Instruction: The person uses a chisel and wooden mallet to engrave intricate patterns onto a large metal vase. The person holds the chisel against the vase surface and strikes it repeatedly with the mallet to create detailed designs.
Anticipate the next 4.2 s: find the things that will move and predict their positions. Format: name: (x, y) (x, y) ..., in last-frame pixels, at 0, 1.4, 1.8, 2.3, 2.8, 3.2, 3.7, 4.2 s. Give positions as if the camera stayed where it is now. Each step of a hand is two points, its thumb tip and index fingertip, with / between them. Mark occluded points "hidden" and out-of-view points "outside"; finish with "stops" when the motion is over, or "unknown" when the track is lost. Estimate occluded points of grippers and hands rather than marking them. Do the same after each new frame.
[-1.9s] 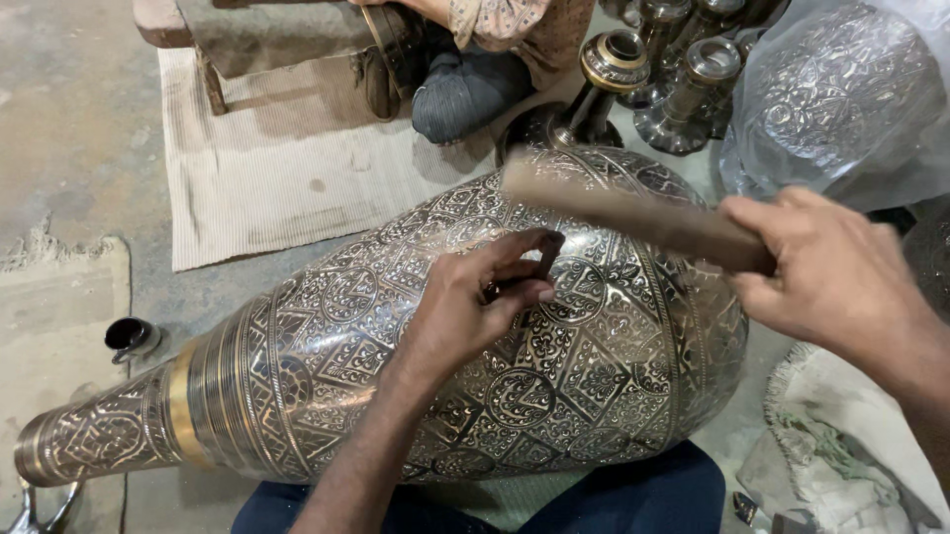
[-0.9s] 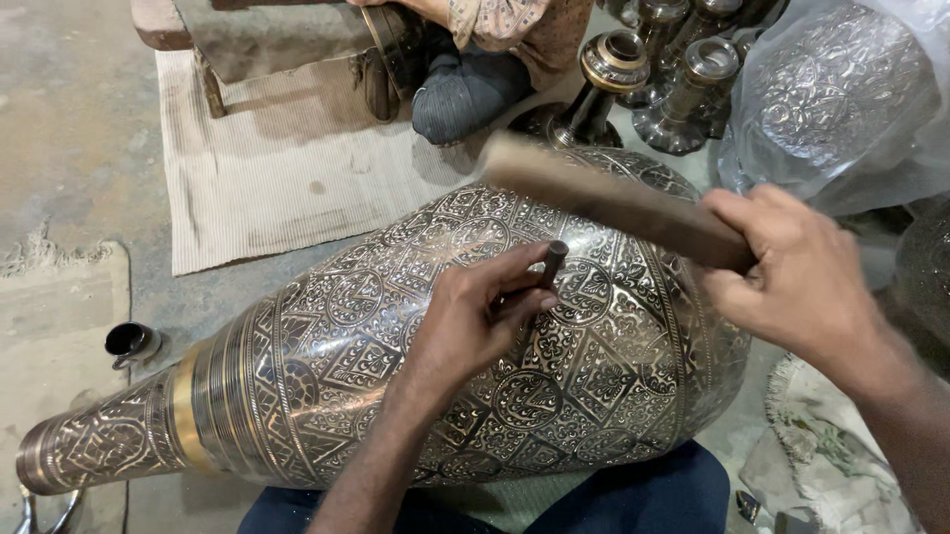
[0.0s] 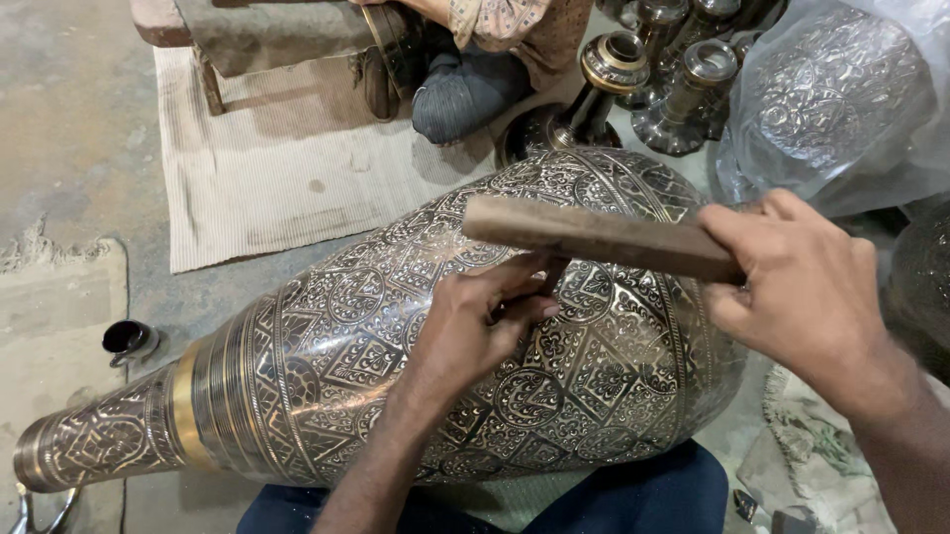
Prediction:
wooden mallet stick: (609, 239) (647, 214) (655, 217) (602, 269) (680, 182) (677, 183) (599, 290) (658, 233)
small metal chisel: (551, 277) (551, 287) (548, 290) (551, 300) (549, 297) (551, 303) (547, 320) (549, 313)
left hand: (541, 302)/(545, 258) (545, 309)/(551, 278) (539, 309)/(546, 275) (543, 314)/(548, 292) (534, 321)/(544, 290) (535, 327)/(545, 298) (530, 334)/(547, 303) (530, 338)/(544, 309)
right hand: (719, 278)/(706, 245) (693, 286)/(694, 254) (678, 285)/(686, 269) (716, 306)/(706, 274) (675, 298)/(678, 281) (683, 296)/(686, 275) (703, 321)/(695, 285) (686, 318)/(694, 284)

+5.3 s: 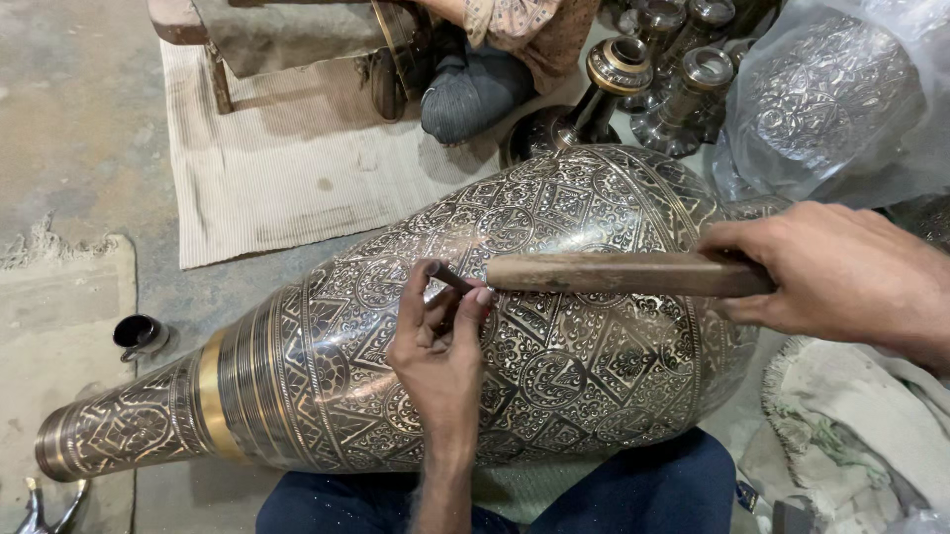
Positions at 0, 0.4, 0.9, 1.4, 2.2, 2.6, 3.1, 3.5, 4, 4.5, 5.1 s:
wooden mallet stick: (631, 274) (584, 242) (456, 221) (478, 264) (460, 274) (449, 270) (484, 270) (489, 274) (442, 282) (487, 267) (444, 264)
small metal chisel: (457, 282) (455, 282) (455, 283) (460, 313) (467, 316) (469, 312) (474, 309) (479, 313) (481, 317) (485, 309) (487, 307)
left hand: (474, 300)/(438, 263) (474, 297)/(437, 264) (475, 297)/(447, 268) (478, 299)/(466, 294) (486, 303)/(472, 286) (490, 305)/(476, 289) (490, 308)/(480, 290) (496, 311)/(486, 292) (502, 311)/(489, 294) (501, 317)/(499, 302) (506, 320)/(504, 305)
right hand: (729, 315)/(709, 256) (689, 255)/(699, 224) (620, 217)/(611, 190) (624, 227)/(610, 211) (609, 226)/(595, 207) (617, 233)/(602, 213) (619, 244)/(622, 225) (622, 242)/(626, 222) (626, 248)/(603, 233) (647, 254)/(640, 224) (625, 277)/(617, 244)

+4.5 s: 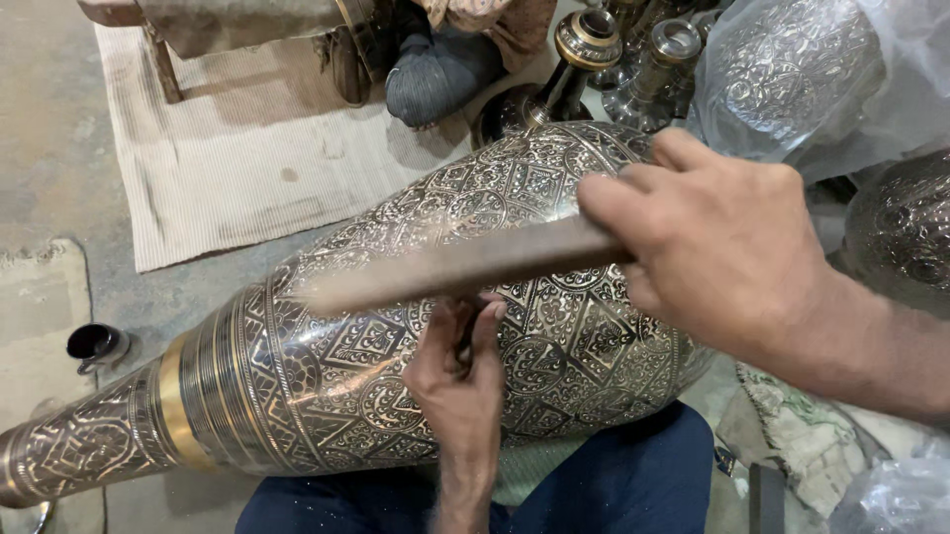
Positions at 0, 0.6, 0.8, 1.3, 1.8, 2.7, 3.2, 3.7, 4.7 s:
wooden mallet stick: (468, 264) (421, 264) (409, 269) (469, 307) (435, 283) (803, 287) (787, 251) (681, 234) (659, 220)
small metal chisel: (468, 307) (470, 305) (471, 308) (480, 339) (479, 318) (591, 245) (600, 251) (603, 264) (599, 262)
left hand: (485, 315)/(482, 299) (491, 318)/(487, 302) (494, 320)/(485, 312) (499, 325)/(493, 310) (496, 320)/(495, 302) (587, 269)/(583, 218) (589, 271)/(604, 220) (602, 282)/(603, 241) (586, 289)/(595, 252)
right hand: (632, 241)/(624, 210) (612, 266)/(602, 233) (603, 275)/(590, 243) (628, 261)/(611, 231) (626, 266)/(616, 244) (740, 377)/(754, 337) (791, 330)/(794, 305) (783, 272)/(785, 250) (776, 267)/(760, 227)

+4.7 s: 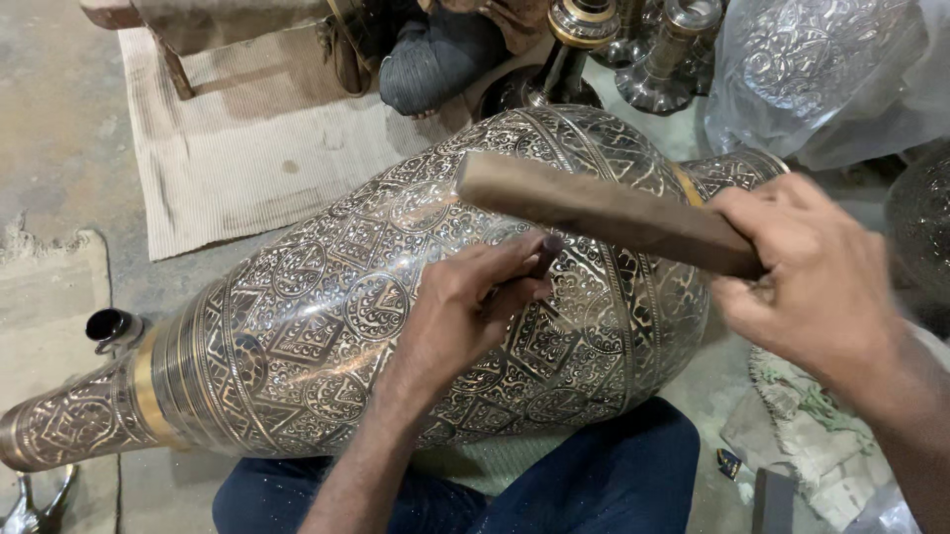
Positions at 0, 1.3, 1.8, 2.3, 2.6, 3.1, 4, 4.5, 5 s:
wooden mallet stick: (612, 214) (607, 231) (602, 248) (641, 187) (587, 265) (644, 200) (585, 283) (629, 240) (576, 302)
small metal chisel: (545, 257) (550, 273) (544, 279) (545, 283) (538, 293) (543, 289) (527, 312) (533, 307) (522, 324)
left hand: (531, 284)/(541, 246) (534, 295)/(547, 262) (534, 300)/(545, 273) (534, 306)/(541, 276) (530, 307)/(542, 278) (532, 312)/(541, 284) (523, 319)/(536, 299) (523, 326)/(533, 312) (518, 326)/(531, 307)
right hand: (731, 264)/(715, 222) (729, 285)/(696, 224) (718, 296)/(687, 244) (666, 289)/(666, 262) (704, 303)/(683, 261) (676, 309)/(678, 268) (688, 324)/(669, 280) (671, 332)/(668, 273) (681, 341)/(662, 301)

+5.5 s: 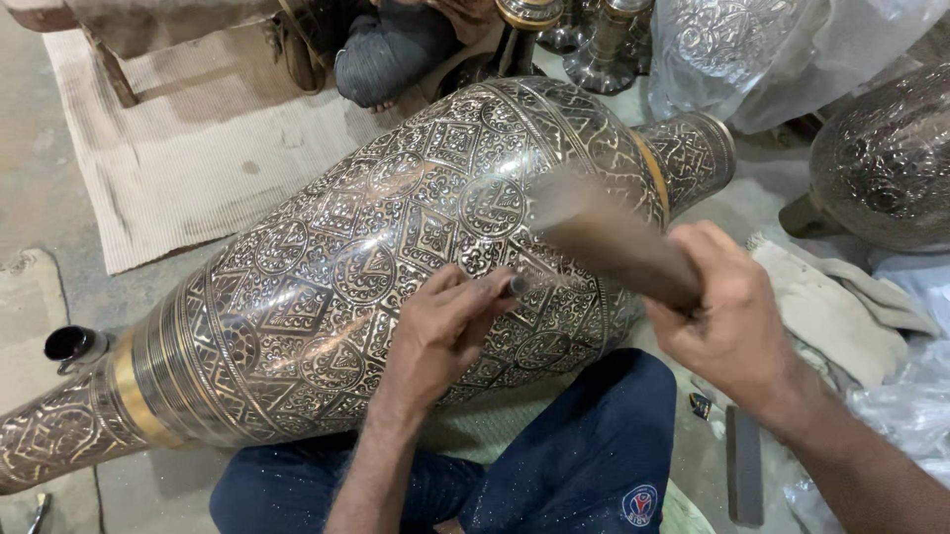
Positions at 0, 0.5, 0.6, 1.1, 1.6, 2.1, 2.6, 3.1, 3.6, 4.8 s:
wooden mallet stick: (617, 245) (710, 369) (699, 387) (715, 338) (688, 228) (636, 246) (646, 234) (667, 201) (625, 247) (631, 221)
small metal chisel: (511, 289) (530, 233) (553, 235) (569, 239) (569, 243) (569, 250) stops
left hand: (500, 307)/(508, 295) (529, 258)/(536, 220) (551, 256)/(560, 218) (567, 262)/(579, 218) (564, 260)/(574, 226) (567, 268)/(578, 229) (568, 270)/(580, 241) (567, 272)/(579, 243) (567, 269)/(579, 241) (558, 272)/(569, 248)
right hand: (643, 294)/(649, 251) (651, 395)/(664, 387) (634, 412)/(648, 396) (700, 411)/(707, 379) (718, 325)/(741, 299) (705, 322)/(720, 277) (685, 332)/(700, 301) (690, 318)/(704, 287) (696, 330)/(709, 300) (685, 318)/(712, 286)

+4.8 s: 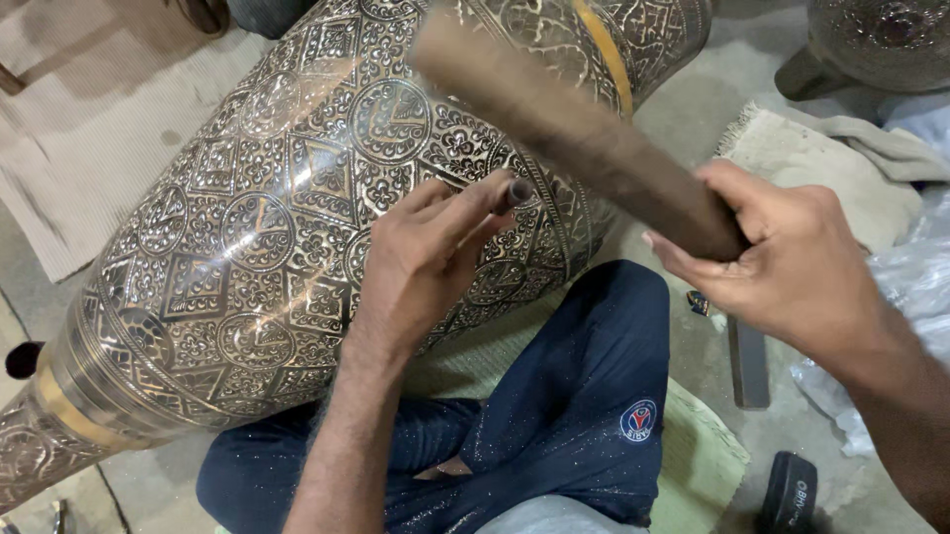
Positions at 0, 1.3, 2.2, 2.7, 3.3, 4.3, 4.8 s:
wooden mallet stick: (579, 141) (540, 186) (620, 134) (534, 216) (538, 220) (670, 202) (788, 319)
small metal chisel: (511, 196) (492, 215) (500, 216) hidden hidden (310, 250) (313, 258)
left hand: (501, 216)/(507, 186) (487, 227)/(496, 192) (485, 232)/(495, 204) (488, 239)/(492, 222) (481, 246)/(492, 226) (359, 241)/(349, 233) (343, 266)/(305, 236)
right hand: (654, 245)/(682, 203) (643, 277)/(638, 224) (629, 261)/(652, 249) (638, 280)/(651, 253) (638, 288)/(650, 261) (642, 288)/(666, 279) (633, 336)/(658, 313)

